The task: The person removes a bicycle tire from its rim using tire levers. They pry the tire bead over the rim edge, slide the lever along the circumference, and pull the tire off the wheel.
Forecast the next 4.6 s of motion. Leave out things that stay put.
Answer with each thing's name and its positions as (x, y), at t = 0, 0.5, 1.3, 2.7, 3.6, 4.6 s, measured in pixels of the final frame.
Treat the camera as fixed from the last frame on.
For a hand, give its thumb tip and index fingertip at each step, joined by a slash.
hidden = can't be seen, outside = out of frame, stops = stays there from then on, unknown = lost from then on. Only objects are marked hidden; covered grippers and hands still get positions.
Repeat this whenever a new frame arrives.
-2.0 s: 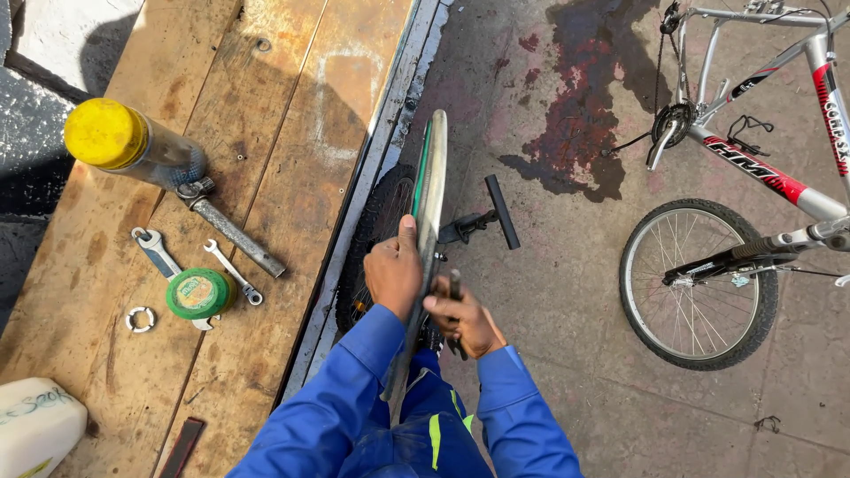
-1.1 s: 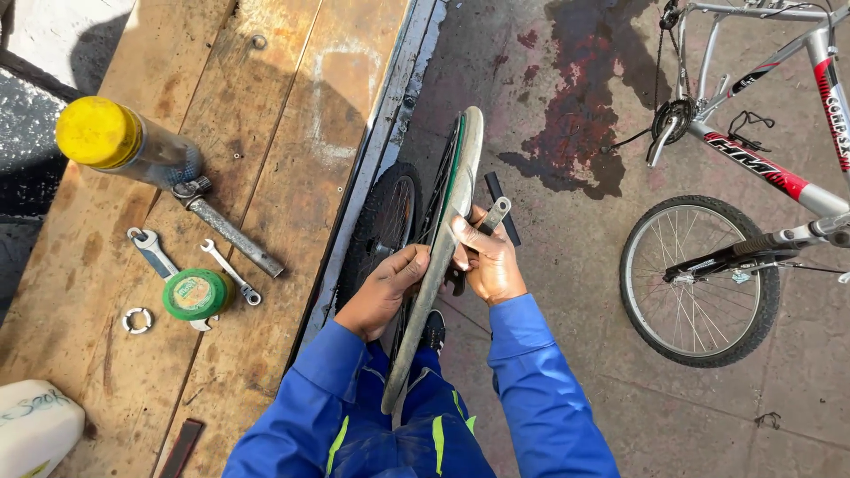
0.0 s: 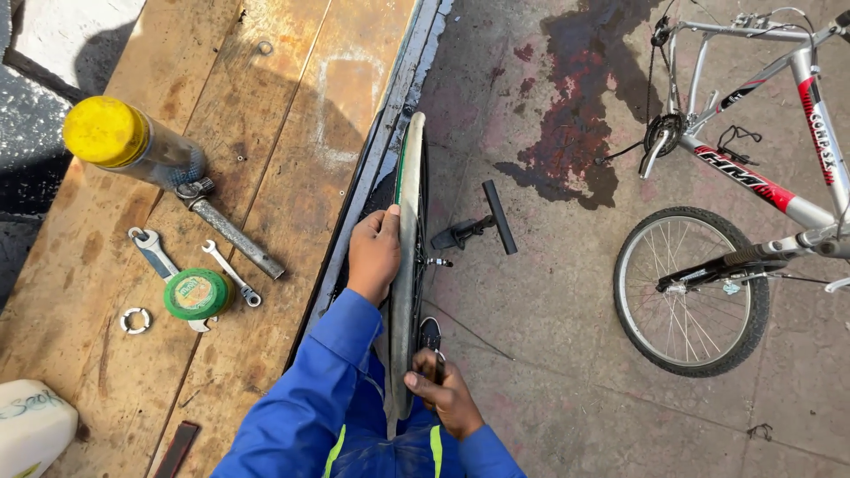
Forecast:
bicycle wheel with pale gray tire: (405, 266) (428, 271) (442, 271) (415, 266) (425, 251) (398, 226)
flat metal wrench with black grip: (437, 372) (476, 254) (463, 332) (445, 331) (538, 289) (435, 317)
dark gray rubber inner tube: hidden hidden hidden hidden (508, 263) (408, 293)
left hand: (398, 208)/(407, 233) (414, 245)/(424, 243) (418, 228)/(423, 244) (401, 239)/(401, 267) (380, 239)/(399, 281) (305, 223)/(340, 264)
right hand: (405, 371)/(420, 375) (440, 241)/(445, 246) (445, 303)/(442, 309) (420, 335)/(433, 334) (514, 293)/(504, 286) (408, 316)/(394, 306)

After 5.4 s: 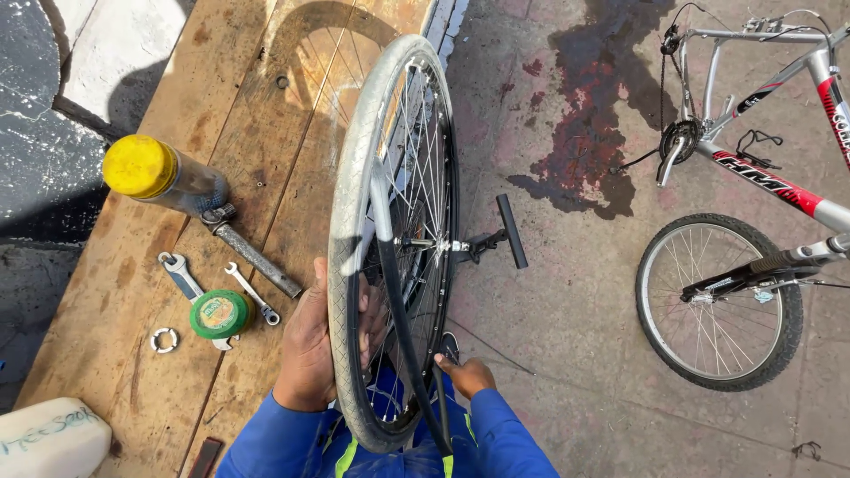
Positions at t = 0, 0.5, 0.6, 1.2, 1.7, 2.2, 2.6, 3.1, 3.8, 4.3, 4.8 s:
bicycle wheel with pale gray tire: (393, 244) (394, 264) (401, 271) (420, 276) (430, 271) (432, 280) (417, 286) (434, 299) (393, 296) (398, 289) (398, 305)
flat metal wrench with black grip: (449, 351) (502, 351) (524, 323) (479, 449) (510, 298) (450, 288) (447, 331) (482, 204) (509, 351) (678, 389) (451, 299)
dark gray rubber inner tube: (409, 345) (448, 334) (458, 366) (431, 397) hidden hidden hidden (462, 251) (465, 298) (587, 351) (429, 268)
left hand: (319, 262)/(367, 311) (308, 262)/(352, 316) (327, 269)/(363, 320) (390, 276)/(379, 312) (392, 316)/(382, 358) (404, 330)/(419, 321) (436, 265)/(437, 299) (425, 301)/(424, 345) (362, 259)/(378, 304) (388, 253)/(409, 297) (377, 258)/(413, 304)
right hand: (438, 351)/(455, 379) (490, 312)/(482, 326) (519, 285)/(510, 299) (446, 441)/(481, 472) (499, 249)/(460, 254) (420, 282)/(414, 271) (427, 324)/(414, 304) (471, 196)/(490, 187) (485, 333)/(518, 355) (662, 372)/(660, 390) (433, 274)/(427, 294)

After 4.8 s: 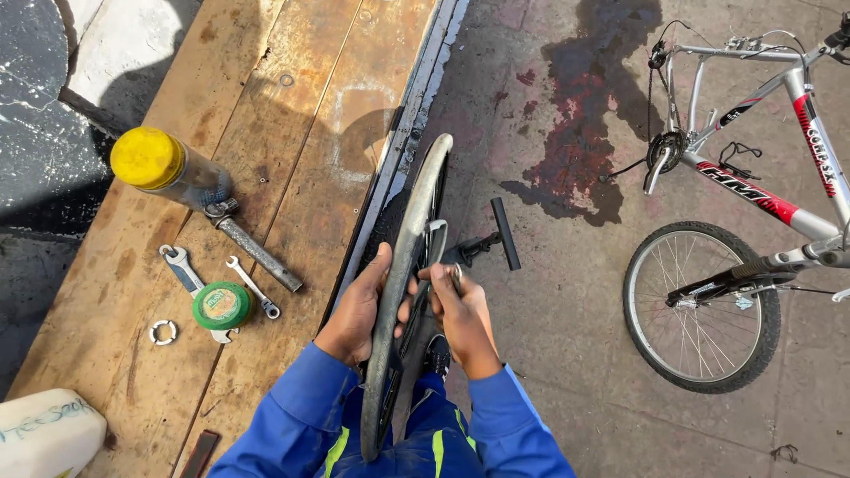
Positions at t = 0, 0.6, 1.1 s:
flat metal wrench with black grip: (456, 289) (486, 308) (454, 252)
dark gray rubber inner tube: (434, 259) (451, 282) hidden
left hand: (386, 247)/(420, 292) (405, 270)/(422, 282) (401, 273)/(418, 284)
right hand: (438, 265)/(431, 284) (484, 267)/(490, 286) (448, 246)/(446, 224)

